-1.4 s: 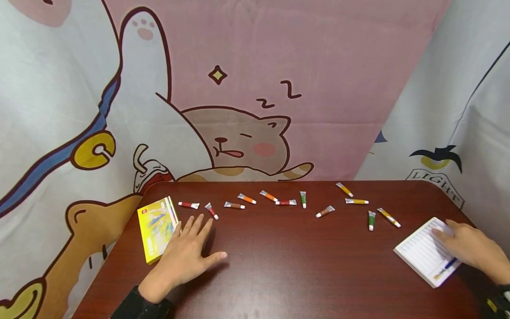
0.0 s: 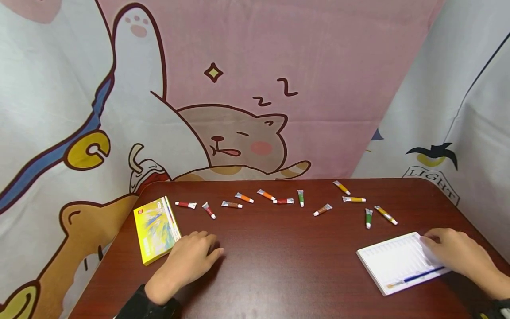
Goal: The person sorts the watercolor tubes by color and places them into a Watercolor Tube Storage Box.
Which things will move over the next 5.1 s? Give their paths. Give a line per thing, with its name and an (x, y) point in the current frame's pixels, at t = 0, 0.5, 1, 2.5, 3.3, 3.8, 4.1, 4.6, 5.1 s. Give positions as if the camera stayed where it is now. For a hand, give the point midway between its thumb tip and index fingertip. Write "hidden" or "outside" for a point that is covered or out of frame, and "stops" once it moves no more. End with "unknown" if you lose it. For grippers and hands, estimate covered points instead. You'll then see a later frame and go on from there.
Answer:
white plastic paint tray with blue brush: (402, 262) (383, 270) (356, 264) (295, 254) (289, 254) (287, 251) (284, 249) (281, 250) (275, 250)
left hand: (217, 252) (219, 257) (224, 257) (246, 258) (249, 257) (253, 239) (255, 230) (265, 221) (269, 217)
right hand: (431, 244) (408, 249) (383, 250) (324, 242) (319, 240) (322, 251) (320, 262) (309, 279) (296, 285)

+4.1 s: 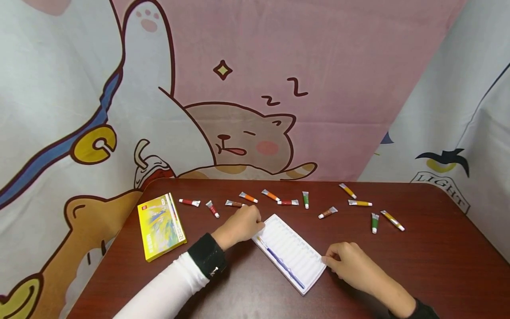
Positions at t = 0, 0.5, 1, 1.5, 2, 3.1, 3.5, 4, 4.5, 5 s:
white plastic paint tray with blue brush: (289, 252) (286, 252) (280, 252) (281, 251) (281, 251) (278, 249) (282, 247) stops
left hand: (259, 230) (270, 222) (274, 218) (262, 248) (270, 292) (245, 260) (248, 248) (250, 243) (249, 245) (235, 222)
right hand: (325, 266) (314, 283) (301, 289) (299, 228) (289, 216) (314, 245) (319, 254) (318, 253) stops

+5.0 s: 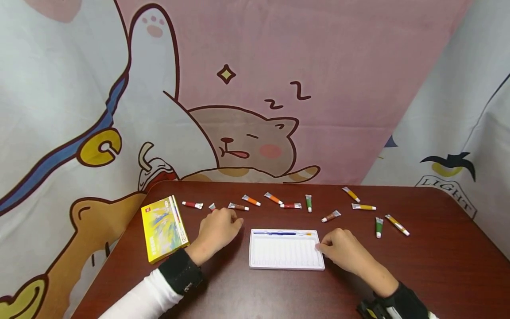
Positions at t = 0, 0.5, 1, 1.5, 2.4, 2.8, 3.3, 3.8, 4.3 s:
red watercolor tube: (214, 209) (216, 210) (219, 210) (223, 211) (252, 239) (255, 245) stops
left hand: (238, 225) (216, 214) (215, 214) (219, 218) (245, 245) (249, 252) (252, 255) stops

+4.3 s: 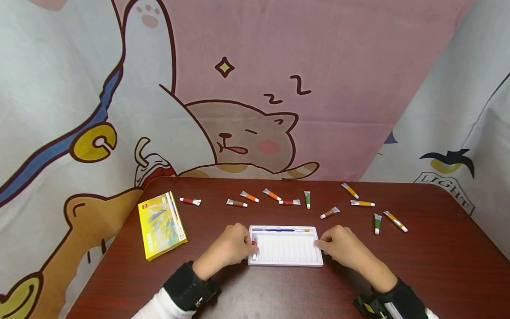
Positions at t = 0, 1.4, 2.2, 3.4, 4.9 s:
red watercolor tube: (190, 201) (190, 201) (190, 201) (194, 202) (210, 202)
left hand: (251, 255) (252, 256) (239, 222) (188, 205) (207, 209)

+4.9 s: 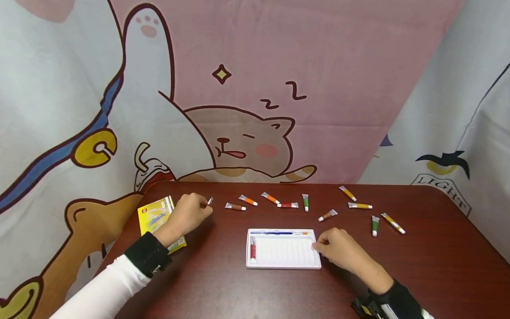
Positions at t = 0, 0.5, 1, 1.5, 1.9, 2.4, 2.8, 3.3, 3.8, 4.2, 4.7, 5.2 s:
red watercolor tube: (208, 205) (227, 221) (243, 237) (255, 245) (256, 246) stops
left hand: (206, 212) (225, 226) (241, 241) (250, 252) (254, 255) (256, 255) (255, 255) (256, 258) (255, 260) (256, 259) (255, 258) (280, 216)

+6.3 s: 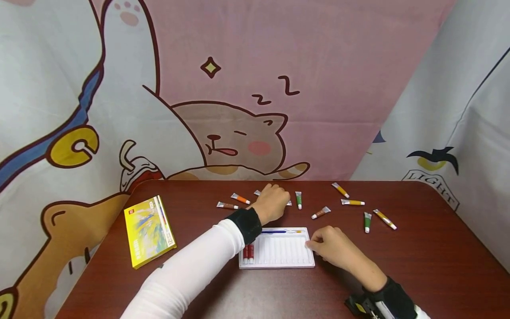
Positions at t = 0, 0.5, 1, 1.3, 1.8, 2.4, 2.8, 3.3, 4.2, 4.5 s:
red watercolor tube: (286, 204) (287, 210) (282, 205) (274, 207) (258, 223) (256, 241) (258, 245) (257, 249) stops
left hand: (282, 207) (285, 215) (279, 214) (268, 216) (253, 232) (248, 248) (253, 250) (255, 251) (252, 252) (253, 258)

